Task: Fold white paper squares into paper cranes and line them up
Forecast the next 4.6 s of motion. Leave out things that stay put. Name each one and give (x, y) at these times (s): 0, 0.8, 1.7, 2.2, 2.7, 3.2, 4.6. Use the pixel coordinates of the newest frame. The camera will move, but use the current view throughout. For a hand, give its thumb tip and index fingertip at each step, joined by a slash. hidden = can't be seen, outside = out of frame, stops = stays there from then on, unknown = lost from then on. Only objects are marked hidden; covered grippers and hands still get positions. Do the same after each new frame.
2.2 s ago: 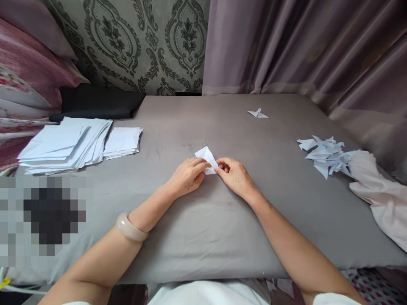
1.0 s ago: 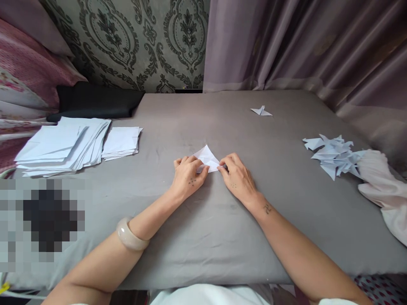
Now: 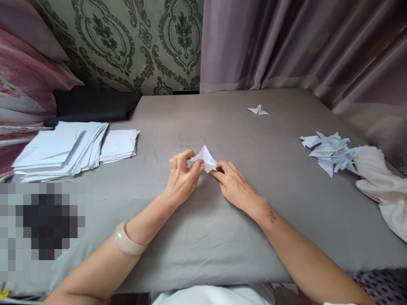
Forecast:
left hand: (201, 167)/(201, 165) (206, 176)/(213, 173) (196, 168)/(202, 167) (208, 174)/(201, 179) (205, 172)/(205, 159) (202, 167)/(201, 165) (194, 168)/(196, 162)
right hand: (221, 177)/(208, 174) (231, 177)/(218, 178) (224, 165)/(214, 166) (220, 172)/(220, 175) (221, 174)/(212, 175) (222, 179)/(211, 175) (226, 169)/(226, 165)

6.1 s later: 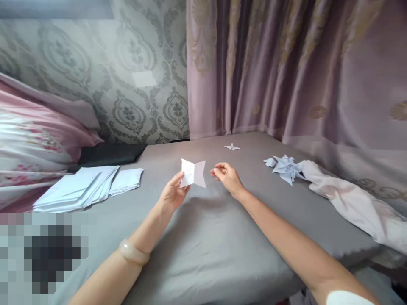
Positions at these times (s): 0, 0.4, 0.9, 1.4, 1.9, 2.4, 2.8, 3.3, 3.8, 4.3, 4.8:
white origami paper: (193, 174) (198, 171) (199, 177) (199, 176) (202, 176) (202, 177) (200, 178) (202, 178) (203, 183) stops
left hand: (187, 173)/(186, 170) (193, 172)/(193, 171) (196, 176)/(194, 175) (194, 176)/(193, 176) (198, 179)/(196, 179) (198, 176)/(198, 176) (197, 179)/(197, 176) (201, 179)/(201, 178) (202, 182)/(203, 183) (202, 184)/(200, 185) (202, 181)/(201, 177)
right hand: (214, 169)/(216, 168) (204, 175)/(208, 170) (206, 179)/(203, 174) (206, 180)/(204, 177) (206, 181)/(203, 178) (207, 178)/(204, 177) (208, 177)/(206, 177) (208, 177)/(205, 178) (205, 181)/(205, 180) (204, 183)/(206, 183) (204, 181)/(205, 180)

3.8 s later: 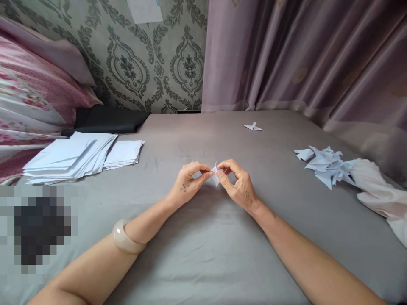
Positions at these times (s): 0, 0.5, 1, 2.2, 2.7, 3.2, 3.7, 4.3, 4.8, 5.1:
white origami paper: (214, 175) (216, 181) (215, 176) (214, 174) (213, 179) (208, 181) (209, 176) (210, 176) (209, 172) (210, 172)
left hand: (214, 174)/(214, 175) (214, 178)/(211, 179) (214, 173)/(212, 165) (213, 171)/(211, 173) (214, 171)/(213, 172) (213, 169)/(209, 174) (207, 174)/(206, 173) (207, 181)/(206, 175) (206, 173)/(206, 174) (205, 175)/(206, 176)
right hand: (218, 173)/(217, 171) (216, 176)/(218, 175) (216, 173)/(217, 170) (215, 172)/(214, 170) (213, 174)/(211, 175) (211, 177)/(209, 178) (212, 175)/(210, 174) (215, 180)/(215, 172) (216, 175)/(214, 177) (218, 176)/(212, 178)

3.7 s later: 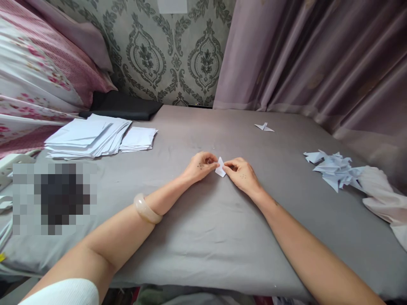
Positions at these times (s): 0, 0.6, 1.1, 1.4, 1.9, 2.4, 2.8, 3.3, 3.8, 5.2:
white origami paper: (221, 168) (221, 168) (221, 164) (222, 164) (221, 166) (221, 165) (221, 167) (223, 160) (224, 159) (221, 169)
left hand: (220, 165)/(218, 164) (219, 172)/(218, 167) (218, 165)/(217, 166) (217, 166)/(218, 168) (211, 169)/(218, 171) (219, 165)/(214, 168) (219, 167)/(216, 166) (225, 163)/(219, 163) (219, 159)/(218, 160) (217, 165)/(215, 169)
right hand: (224, 167)/(222, 166) (226, 172)/(226, 165) (227, 168)/(225, 169) (229, 169)/(224, 170) (232, 173)/(223, 172) (224, 166)/(229, 170) (225, 167)/(228, 165) (226, 165)/(227, 157) (229, 161)/(227, 161) (226, 166)/(226, 172)

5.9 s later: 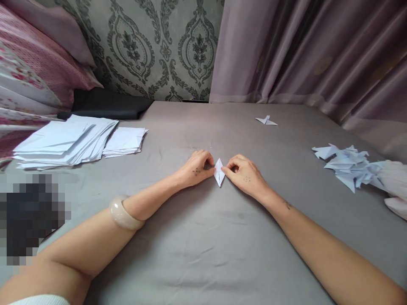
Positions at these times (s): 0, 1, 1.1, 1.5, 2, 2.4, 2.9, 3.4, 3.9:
white origami paper: (219, 172) (219, 173) (220, 172) (221, 172) (227, 158) (227, 161) (225, 167) (225, 164) (224, 167)
left hand: (214, 170)/(213, 167) (205, 175)/(214, 180) (208, 174)/(213, 178) (219, 171)/(213, 171) (223, 169)/(223, 168) (221, 162)/(219, 156) (226, 168)/(221, 166) (226, 165)/(218, 164) (227, 165)/(222, 167)
right hand: (224, 168)/(227, 173) (236, 177)/(220, 175) (236, 176)/(221, 174) (237, 169)/(229, 166) (229, 166)/(227, 166) (233, 166)/(230, 167) (228, 168)/(229, 167) (225, 172)/(222, 165) (228, 166)/(225, 163)

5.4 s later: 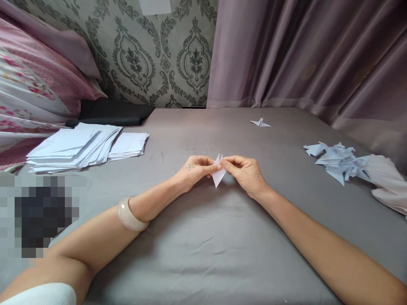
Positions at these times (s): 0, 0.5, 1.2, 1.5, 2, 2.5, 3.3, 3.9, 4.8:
left hand: (224, 167)/(219, 171) (219, 165)/(215, 163) (206, 173)/(214, 172) (209, 173)/(212, 172) (211, 168)/(209, 172) (211, 169)/(210, 172) (212, 169)/(207, 173) (210, 169)/(208, 169) (201, 175)/(209, 178)
right hand: (221, 161)/(220, 164) (221, 165)/(224, 165) (225, 173)/(217, 172) (223, 174)/(218, 174) (220, 168)/(220, 172) (220, 170)/(220, 173) (220, 169)/(222, 174) (222, 168)/(224, 173) (226, 174)/(215, 175)

